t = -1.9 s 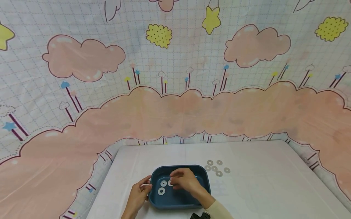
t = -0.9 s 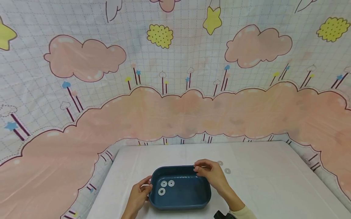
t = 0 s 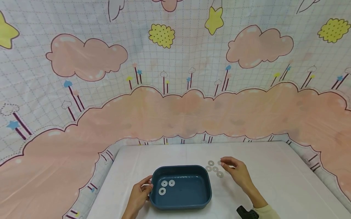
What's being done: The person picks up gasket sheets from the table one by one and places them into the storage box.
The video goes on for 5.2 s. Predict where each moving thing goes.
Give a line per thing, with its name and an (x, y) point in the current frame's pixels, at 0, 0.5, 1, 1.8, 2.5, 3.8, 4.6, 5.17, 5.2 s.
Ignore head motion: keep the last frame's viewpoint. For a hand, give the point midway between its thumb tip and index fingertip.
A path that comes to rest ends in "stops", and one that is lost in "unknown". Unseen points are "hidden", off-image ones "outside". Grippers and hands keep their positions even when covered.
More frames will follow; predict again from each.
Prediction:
silver metal gasket washer: (220, 163) (220, 163) (220, 163) (221, 163) (223, 164) (217, 162) (206, 163) (195, 169) (195, 169)
right hand: (217, 161) (222, 161) (221, 161) (218, 163) (220, 162) (215, 160) (203, 162) (193, 167) (192, 168)

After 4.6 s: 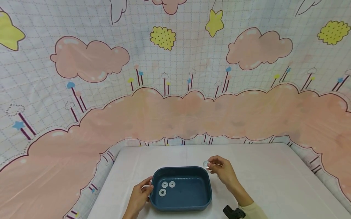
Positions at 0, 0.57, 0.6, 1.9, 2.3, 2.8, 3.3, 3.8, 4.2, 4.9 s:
silver metal gasket washer: (206, 164) (196, 170) (195, 170) (176, 180) (172, 185) (171, 190) stops
right hand: (204, 163) (193, 168) (193, 169) (174, 178) (169, 183) (169, 188) (170, 189) (173, 183) (179, 175) (205, 167)

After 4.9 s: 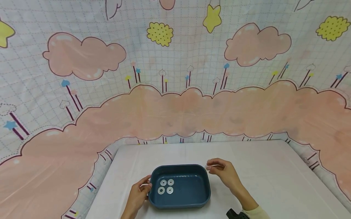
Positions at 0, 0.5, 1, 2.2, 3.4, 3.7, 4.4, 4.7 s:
silver metal gasket washer: (227, 170) (227, 170) (227, 170) (227, 169) (228, 167) (226, 166) (219, 165) (209, 165)
right hand: (204, 165) (220, 163) (224, 162) (223, 171) (224, 167) (221, 165) (213, 163) (205, 163)

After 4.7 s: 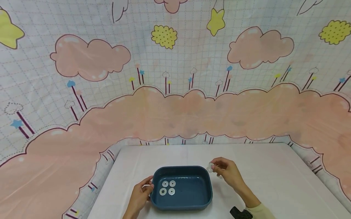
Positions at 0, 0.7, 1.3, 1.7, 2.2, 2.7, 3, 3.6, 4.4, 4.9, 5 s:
silver metal gasket washer: (211, 167) (194, 172) (185, 177) (181, 182) (180, 189) stops
right hand: (207, 165) (191, 169) (183, 175) (178, 180) (178, 186) (178, 187) (179, 185) (184, 176) (205, 165) (216, 161) (216, 161)

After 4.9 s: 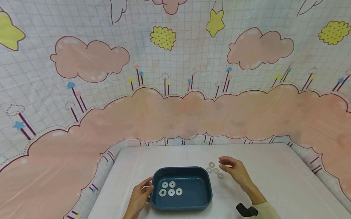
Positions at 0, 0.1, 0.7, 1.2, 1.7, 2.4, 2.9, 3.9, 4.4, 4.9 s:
silver metal gasket washer: (220, 176) (220, 176) (220, 176) (220, 176) (221, 175) (223, 175) (223, 176) (218, 172) (210, 171) (199, 171)
right hand: (216, 162) (216, 162) (219, 167) (218, 172) (217, 175) (220, 174) (220, 174) (215, 170) (208, 168) (198, 169)

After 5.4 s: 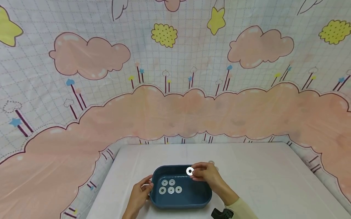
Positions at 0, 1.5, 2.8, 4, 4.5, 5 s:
silver metal gasket washer: (190, 172) (181, 179) stops
right hand: (188, 169) (178, 178) (187, 171) (214, 162) (215, 160) (212, 160)

